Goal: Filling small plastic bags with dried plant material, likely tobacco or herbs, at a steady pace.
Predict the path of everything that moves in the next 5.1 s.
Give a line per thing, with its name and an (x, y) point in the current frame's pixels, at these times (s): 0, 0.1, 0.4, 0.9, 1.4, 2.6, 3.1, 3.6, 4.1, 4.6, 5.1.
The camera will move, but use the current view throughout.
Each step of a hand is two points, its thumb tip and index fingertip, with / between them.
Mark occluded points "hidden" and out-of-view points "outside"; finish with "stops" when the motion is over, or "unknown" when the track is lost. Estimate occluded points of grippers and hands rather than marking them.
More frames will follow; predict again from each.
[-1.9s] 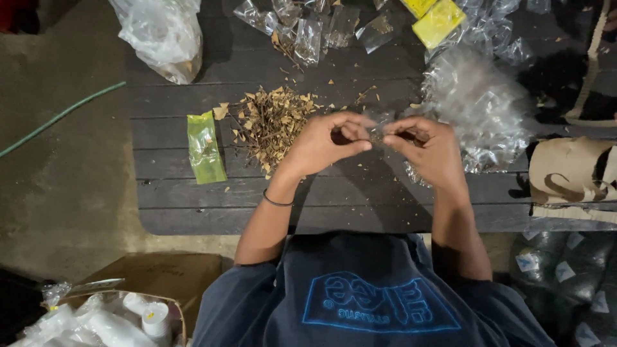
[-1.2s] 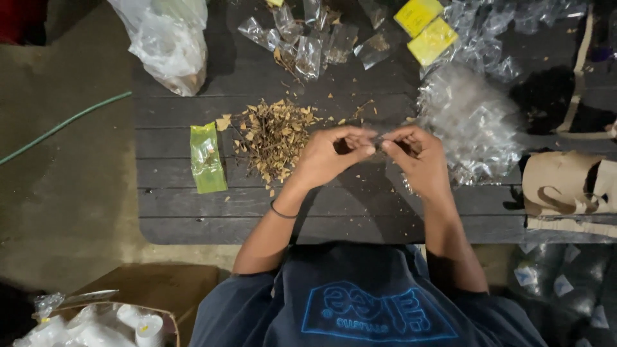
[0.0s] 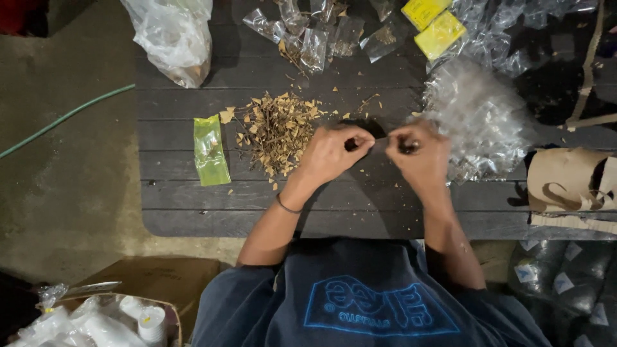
small clear bag of herbs: (381, 143) (378, 139) (388, 157) (488, 178) hidden hidden hidden hidden hidden hidden hidden
small clear bag of herbs: (380, 42) (380, 42) (380, 42) (380, 42) (388, 46) (414, 158) (377, 184) (372, 183) (369, 178) (367, 183) (370, 179)
left hand: (370, 141)/(372, 137) (365, 141)/(367, 136) (383, 153)/(386, 150) (380, 139)/(375, 133) (381, 69)/(380, 39) (403, 170)/(403, 159) (373, 185)/(374, 176) (360, 176)/(368, 172) (365, 178)/(364, 171) (357, 176)/(361, 169) (362, 179)/(366, 174)
right hand: (395, 139)/(393, 136) (407, 140)/(404, 135) (396, 153)/(393, 148) (498, 178)/(496, 178) (540, 175)/(542, 167) (401, 163)/(416, 139) (376, 183)/(384, 177) (384, 172)/(382, 170) (367, 181)/(374, 172) (375, 174)/(378, 168) (377, 181)/(382, 172)

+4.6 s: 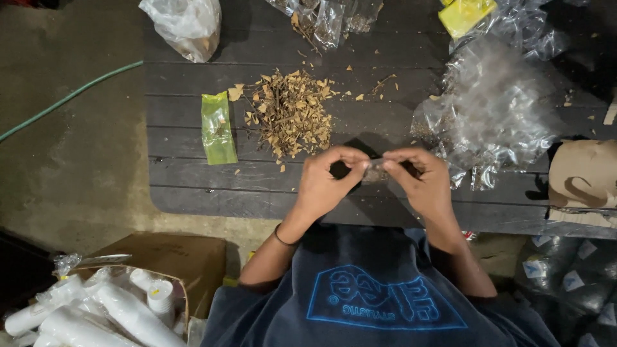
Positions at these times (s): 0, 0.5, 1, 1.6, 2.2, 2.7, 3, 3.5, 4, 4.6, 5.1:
small clear bag of herbs: (376, 171) (380, 167) (383, 174) (415, 189) (495, 188) (513, 175) (509, 173) hidden hidden hidden hidden
small clear bag of herbs: hidden hidden (401, 10) (401, 10) (401, 10) (401, 10) (401, 10) (403, 7) (435, 136) (432, 136) (416, 165)
left hand: (366, 162)/(371, 155) (371, 166)/(376, 161) (378, 172)/(379, 166) (400, 184)/(406, 183) (433, 185)/(443, 167) (427, 177)/(435, 162) (410, 133)/(417, 120) (406, 7)/(401, 3) (437, 130)/(449, 135) (442, 166)/(445, 122) (418, 158)/(431, 156)
right hand: (385, 161)/(389, 155) (387, 169)/(393, 160) (387, 169)/(387, 167) (428, 185)/(425, 182) (498, 196)/(505, 193) (517, 180)/(535, 175) (526, 187)/(538, 186) (543, 207)/(543, 198) (453, 144)/(451, 148) (441, 157)/(441, 154) (435, 158)/(436, 154)

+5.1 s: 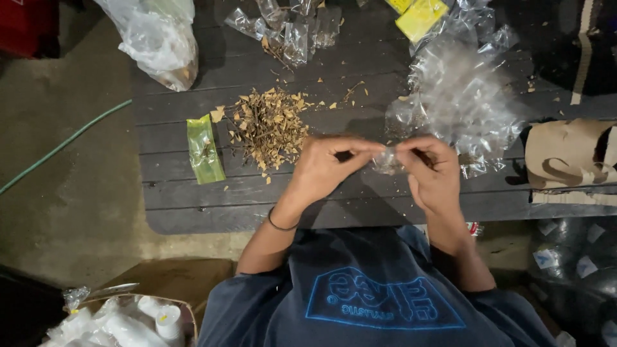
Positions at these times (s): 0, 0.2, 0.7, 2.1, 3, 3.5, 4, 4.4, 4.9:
small clear bag of herbs: (388, 160) (391, 162) (396, 161) (485, 168) hidden hidden hidden hidden hidden
small clear bag of herbs: (362, 3) (362, 3) (362, 3) outside (358, 6) (339, 82) (301, 108) (318, 121) (369, 140)
small clear bag of herbs: hidden hidden hidden hidden hidden hidden outside (358, 33) (358, 33)
left hand: (373, 151)/(383, 147) (371, 160)/(386, 155) (378, 158)/(379, 150) outside (349, 6)/(349, 21) (332, 87)/(327, 90) (310, 113)/(307, 111) (327, 123)/(326, 125) (368, 141)/(360, 136)
right hand: (400, 150)/(400, 147) (409, 149)/(399, 149) (384, 155)/(385, 153) (493, 172)/(506, 164) (516, 178)/(526, 168) (420, 37)/(408, 14) (385, 12)/outside (376, 34)/(358, 27) (378, 126)/(379, 124)

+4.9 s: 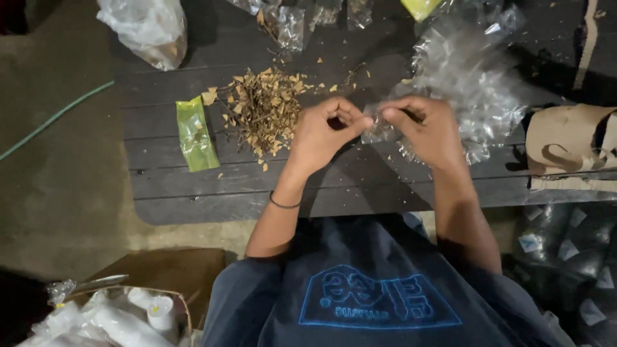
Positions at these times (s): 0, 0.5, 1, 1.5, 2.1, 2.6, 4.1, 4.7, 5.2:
small clear bag of herbs: (379, 123) (389, 122) (394, 140) (394, 134) (391, 133) (423, 156) (478, 136) hidden hidden
small clear bag of herbs: (360, 13) (360, 13) (360, 13) (360, 13) (360, 13) (360, 13) (366, 29) (386, 120) (390, 131)
left hand: (373, 126)/(364, 120) (381, 123)/(377, 116) (391, 130)/(386, 123) (389, 128)/(390, 119) (386, 133)/(390, 120) (397, 151)/(397, 146) (368, 26)/(366, 28) (380, 126)/(373, 108) (381, 126)/(378, 122)
right hand: (382, 111)/(383, 108) (396, 133)/(406, 114) (407, 118)/(409, 124) (401, 125)/(401, 120) (390, 135)/(393, 126) (418, 146)/(414, 143) (470, 152)/(472, 145) (387, 125)/(387, 122) (390, 138)/(394, 137)

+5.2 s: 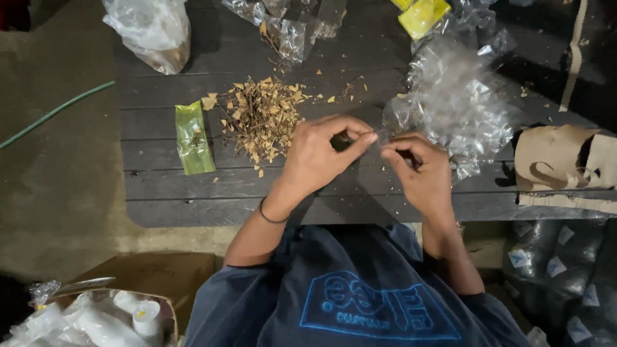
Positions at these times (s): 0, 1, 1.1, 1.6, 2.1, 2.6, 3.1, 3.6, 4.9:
small clear bag of herbs: (384, 141) (374, 148) (376, 148) (380, 161) (434, 186) (538, 160) (515, 148) stops
small clear bag of herbs: hidden (368, 9) (368, 9) (368, 9) (368, 9) (368, 9) (368, 9) (370, 6) (380, 137)
left hand: (375, 136)/(372, 132) (365, 154)/(372, 144) (365, 150)/(370, 136) (367, 159)/(371, 158) (420, 186)/(421, 170) (400, 166)/(404, 149) (343, 94)/(340, 83) (363, 14)/(368, 2) (376, 148)/(371, 131)
right hand: (384, 148)/(388, 147) (377, 149)/(382, 136) (376, 148)/(381, 132) (398, 150)/(392, 152) (449, 188)/(451, 185) (551, 166)/(555, 162) (574, 164)/(570, 155) (577, 174)/(572, 164) (397, 145)/(403, 132)

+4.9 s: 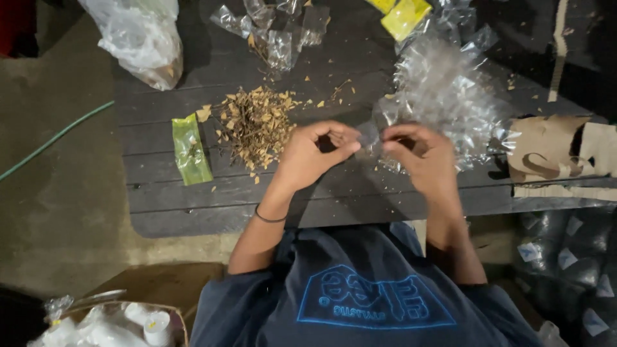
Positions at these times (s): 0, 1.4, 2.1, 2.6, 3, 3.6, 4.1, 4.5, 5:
small clear bag of herbs: (370, 138) (357, 170) (358, 158) (358, 155) (360, 163) (358, 160) (374, 172) (405, 192) (460, 168)
left hand: (362, 148)/(357, 132) (353, 162)/(351, 154) (357, 170)/(349, 148) (359, 170)/(350, 155) (352, 155)/(354, 146) (351, 159)/(349, 148) (363, 169)/(364, 168) (403, 184)/(405, 184) (359, 143)/(354, 139)
right hand: (384, 144)/(390, 132) (365, 160)/(364, 154) (367, 151)/(367, 146) (354, 148)/(355, 145) (367, 150)/(369, 141) (357, 162)/(358, 152) (381, 167)/(380, 166) (416, 195)/(411, 182) (474, 173)/(483, 162)

